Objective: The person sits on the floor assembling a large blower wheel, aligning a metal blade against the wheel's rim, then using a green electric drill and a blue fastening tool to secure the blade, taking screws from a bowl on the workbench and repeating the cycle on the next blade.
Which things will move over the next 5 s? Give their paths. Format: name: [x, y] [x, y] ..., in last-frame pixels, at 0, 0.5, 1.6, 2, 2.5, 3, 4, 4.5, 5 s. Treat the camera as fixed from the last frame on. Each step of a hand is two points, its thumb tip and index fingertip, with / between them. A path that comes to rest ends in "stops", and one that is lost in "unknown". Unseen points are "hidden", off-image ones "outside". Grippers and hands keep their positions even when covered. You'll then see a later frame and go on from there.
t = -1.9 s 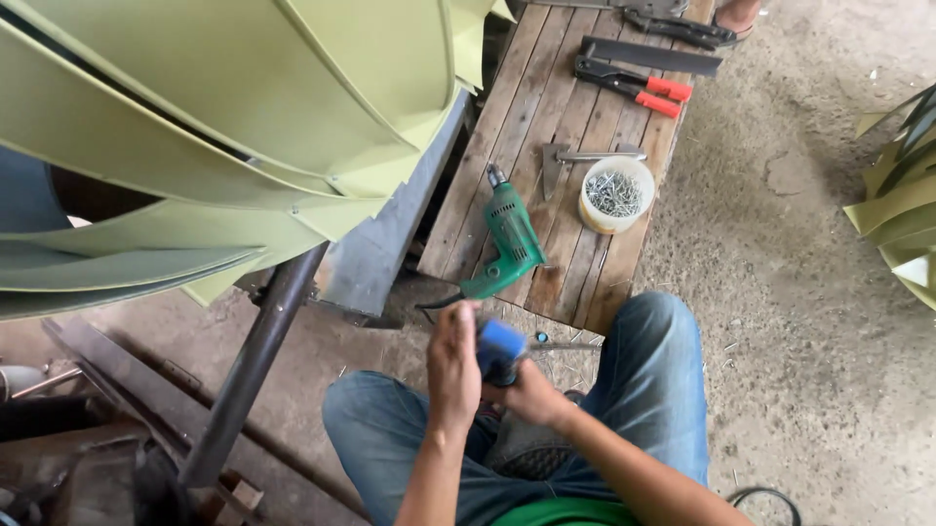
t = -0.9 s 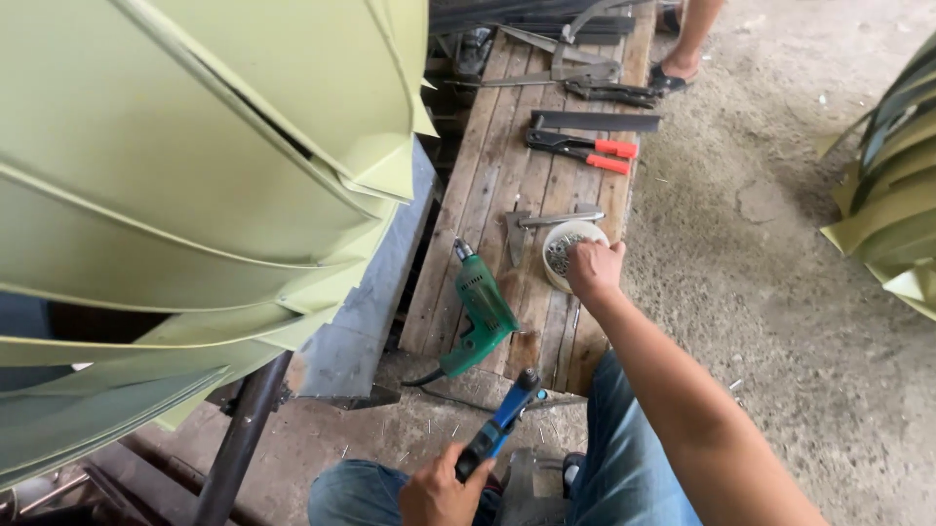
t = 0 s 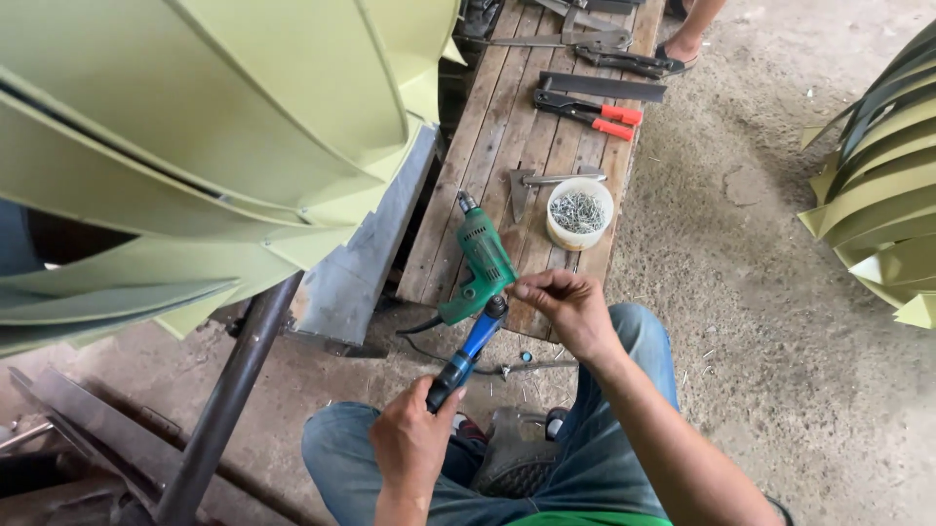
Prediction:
blue hand rivet gun: [469, 351] [450, 357] [494, 336] [483, 354] [462, 365] [451, 359] [463, 362] [446, 348] [430, 337]
small silver rivet: [509, 289] [494, 294] hidden hidden [529, 280] [498, 295] [490, 306] [484, 292] [455, 266]
left hand: [459, 390]/[435, 383] [452, 393]/[427, 386] [491, 392]/[466, 394] [500, 410]/[465, 407] [453, 407]/[427, 402] [444, 403]/[422, 391] [449, 418]/[422, 407] [440, 401]/[417, 389] [437, 390]/[409, 385]
right hand: [521, 297]/[515, 290] [506, 294]/[503, 290] [479, 357]/[472, 362] [480, 366]/[470, 368] [552, 288]/[553, 283] [507, 306]/[504, 302] [492, 320]/[495, 316] [493, 305]/[492, 298] [477, 362]/[463, 313]

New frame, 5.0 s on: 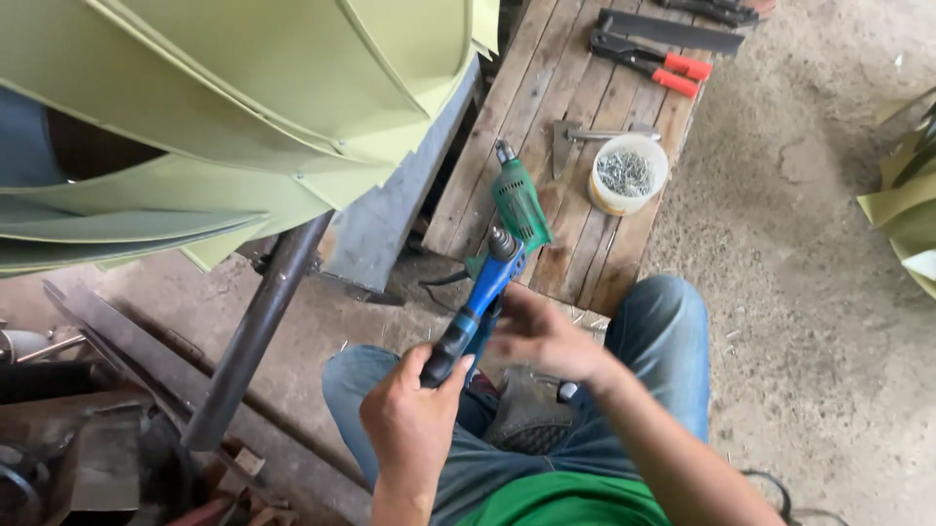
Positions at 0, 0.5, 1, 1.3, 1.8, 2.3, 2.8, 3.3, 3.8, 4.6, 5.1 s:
blue hand rivet gun: [480, 304] [484, 294] [578, 270] [461, 272] stops
large pale green blower wheel: [227, 117] [227, 117] [227, 117] [227, 117] [203, 109] [189, 117] [228, 95] [205, 112] [182, 125] [168, 160] [172, 130]
curved pale green metal blade: hidden hidden hidden hidden hidden hidden hidden hidden [354, 63] [338, 95] [229, 109]
left hand: [463, 356]/[435, 349] [481, 351]/[455, 346] [567, 299]/[543, 284] [243, 347]/[254, 342] [56, 244]/[108, 230] [31, 228]/[81, 194] [153, 220]/[194, 209] [118, 259]/[122, 260] [310, 212]/[324, 208] [239, 270]/[273, 272] [233, 281]/[263, 282]
right hand: [505, 332]/[494, 280] [493, 337]/[489, 300] [593, 292]/[598, 294] [551, 210]/[552, 214] [411, 119]/[379, 119] [419, 100]/[404, 104] [451, 58]/[436, 60] [462, 75]/[437, 81] [357, 154]/[363, 147] [388, 197]/[393, 169] [319, 236]/[339, 174]

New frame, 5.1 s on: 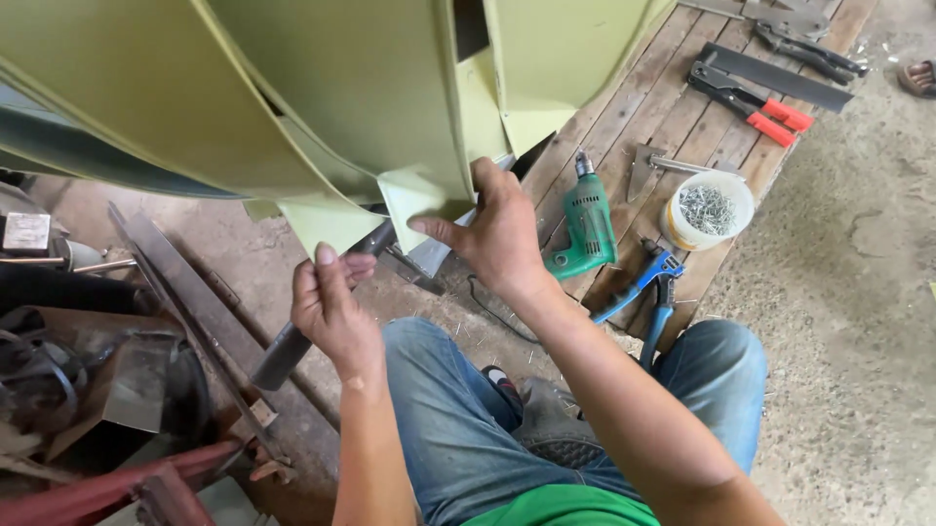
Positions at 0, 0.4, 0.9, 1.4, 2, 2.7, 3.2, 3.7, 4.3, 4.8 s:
large pale green blower wheel: [322, 95] [292, 115] [321, 116] [335, 107] [326, 118] [314, 115] [316, 111] [311, 115] [314, 107] [311, 98]
curved pale green metal blade: [366, 85] [461, 90] [522, 77] [498, 80] [497, 87] [471, 84] [467, 84] [488, 86] [484, 80] [389, 60]
left hand: [323, 252]/[347, 258] [324, 243]/[353, 242] [451, 210]/[456, 209] [466, 195]/[459, 175] [458, 184]/[445, 168] [448, 190]/[447, 171] [455, 190]/[456, 178] [457, 192]/[456, 178] [457, 194]/[461, 184] [452, 198]/[455, 191]
right hand: [416, 223]/[451, 165] [485, 208]/[489, 167] [478, 176]/[498, 130] [481, 188]/[492, 141] [474, 176]/[515, 122] [474, 184]/[507, 129] [479, 186]/[509, 134] [477, 185]/[511, 136] [476, 181]/[508, 140] [477, 182]/[507, 143]

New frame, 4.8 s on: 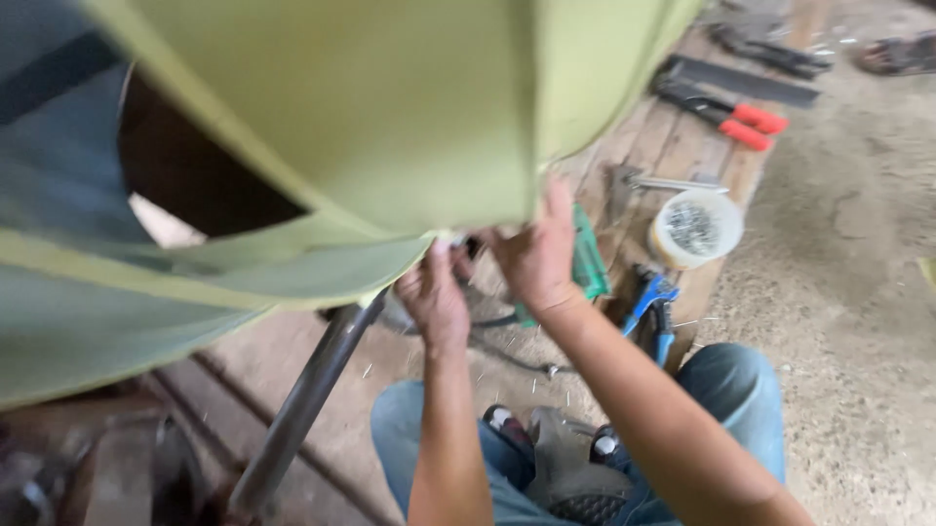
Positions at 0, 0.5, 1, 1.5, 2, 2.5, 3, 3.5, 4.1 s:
green electric drill: [584, 263] [584, 263] [584, 263] [584, 263] [601, 268] [676, 336] [548, 432] [502, 432] [481, 429]
large pale green blower wheel: [285, 153] [326, 119] [301, 151] [326, 126] [370, 104] [284, 119] [273, 117] [279, 119] [295, 137]
curved pale green metal blade: [366, 102] [441, 56] [414, 102] [467, 72] outside [422, 61] [425, 76] [461, 75] [441, 77]
left hand: [445, 235]/[448, 227] [450, 236]/[446, 227] [465, 231]/[425, 208] [448, 235]/[433, 217] [447, 248]/[436, 234] [436, 234]/[421, 218] [449, 219]/[440, 208] [451, 226]/[435, 211] [452, 240]/[452, 230]
right hand: [470, 220]/[498, 179] [485, 227]/[512, 202] [480, 229]/[520, 181] [585, 298]/[610, 304] [566, 291]/[584, 293] [669, 352]/[639, 323] [556, 443]/[599, 359] [528, 440]/[576, 366] [503, 445]/[543, 380]

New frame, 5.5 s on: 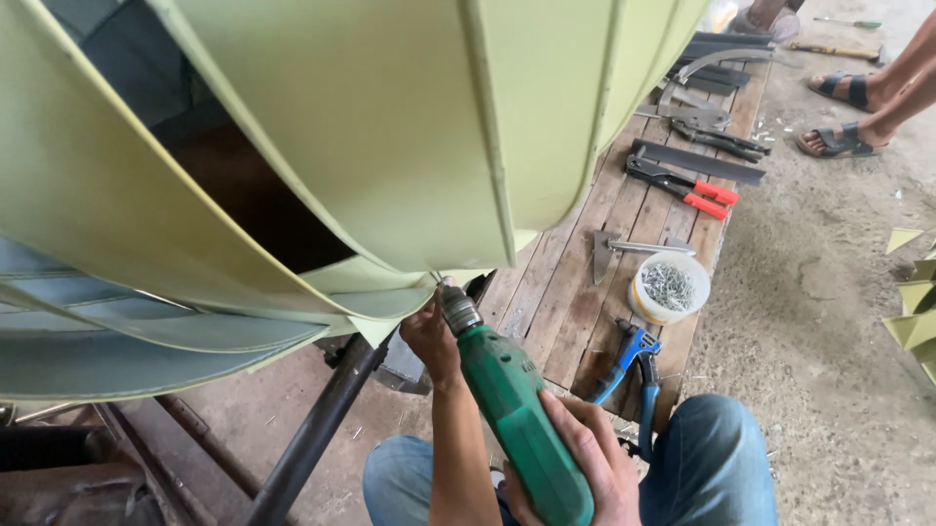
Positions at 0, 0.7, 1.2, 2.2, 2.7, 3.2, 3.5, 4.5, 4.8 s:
blue hand rivet gun: [633, 365] [633, 365] [633, 365] [507, 288] [489, 276] [489, 277] [463, 282] [459, 282] [444, 290]
green electric drill: [516, 416] [594, 347] [554, 291] [564, 293] stops
large pale green blower wheel: [300, 175] [300, 191] [324, 204] [280, 186] [288, 190] stops
curved pale green metal blade: [358, 129] [305, 140] [408, 109] [410, 162] [427, 156] [434, 154] [428, 151] [410, 148] [392, 142]
left hand: [437, 290]/[443, 283] [425, 266]/[413, 256] [418, 272]/[413, 263] [436, 255]/[427, 247] [438, 257]/[429, 250] [439, 261]/[442, 263] [437, 262]/[438, 259] [442, 269]/[447, 275] [439, 288]/[441, 300]
right hand: [512, 460]/[550, 385] [608, 348]/[589, 336] [577, 287]/[557, 288] [482, 301]/[525, 261] [455, 291]/[505, 259] [454, 295]/[509, 264] [464, 301]/[491, 269] [448, 307]/[479, 275] [463, 315]/[469, 286]

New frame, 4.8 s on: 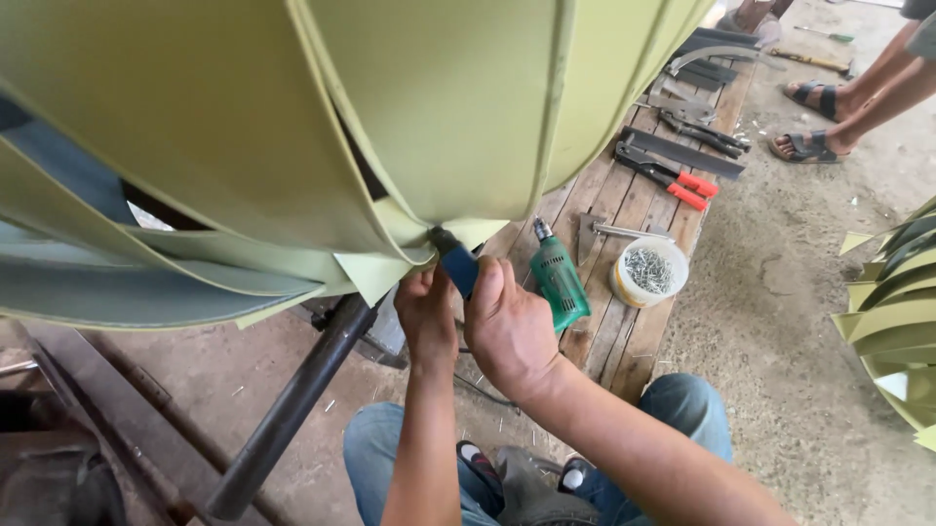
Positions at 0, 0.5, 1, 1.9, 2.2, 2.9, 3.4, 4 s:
blue hand rivet gun: [459, 269] [455, 261] [466, 298] [460, 293] [465, 290] [467, 295] [466, 278] [483, 300]
large pale green blower wheel: [300, 146] [292, 119] stops
curved pale green metal blade: [436, 105] [547, 34] stops
left hand: [448, 268]/[447, 280] [455, 263]/[466, 259] [437, 260]/[457, 258] [471, 268]/[464, 260] [470, 266]/[460, 257] [469, 267]/[461, 258] [478, 254]/[466, 253] [519, 297]/[495, 296]
right hand: [478, 295]/[487, 265] [460, 307]/[473, 259] [462, 365]/[488, 280] [468, 332]/[476, 296] [483, 362]/[496, 278] [481, 356]/[496, 274] [477, 327]/[485, 270] [486, 345]/[485, 311]

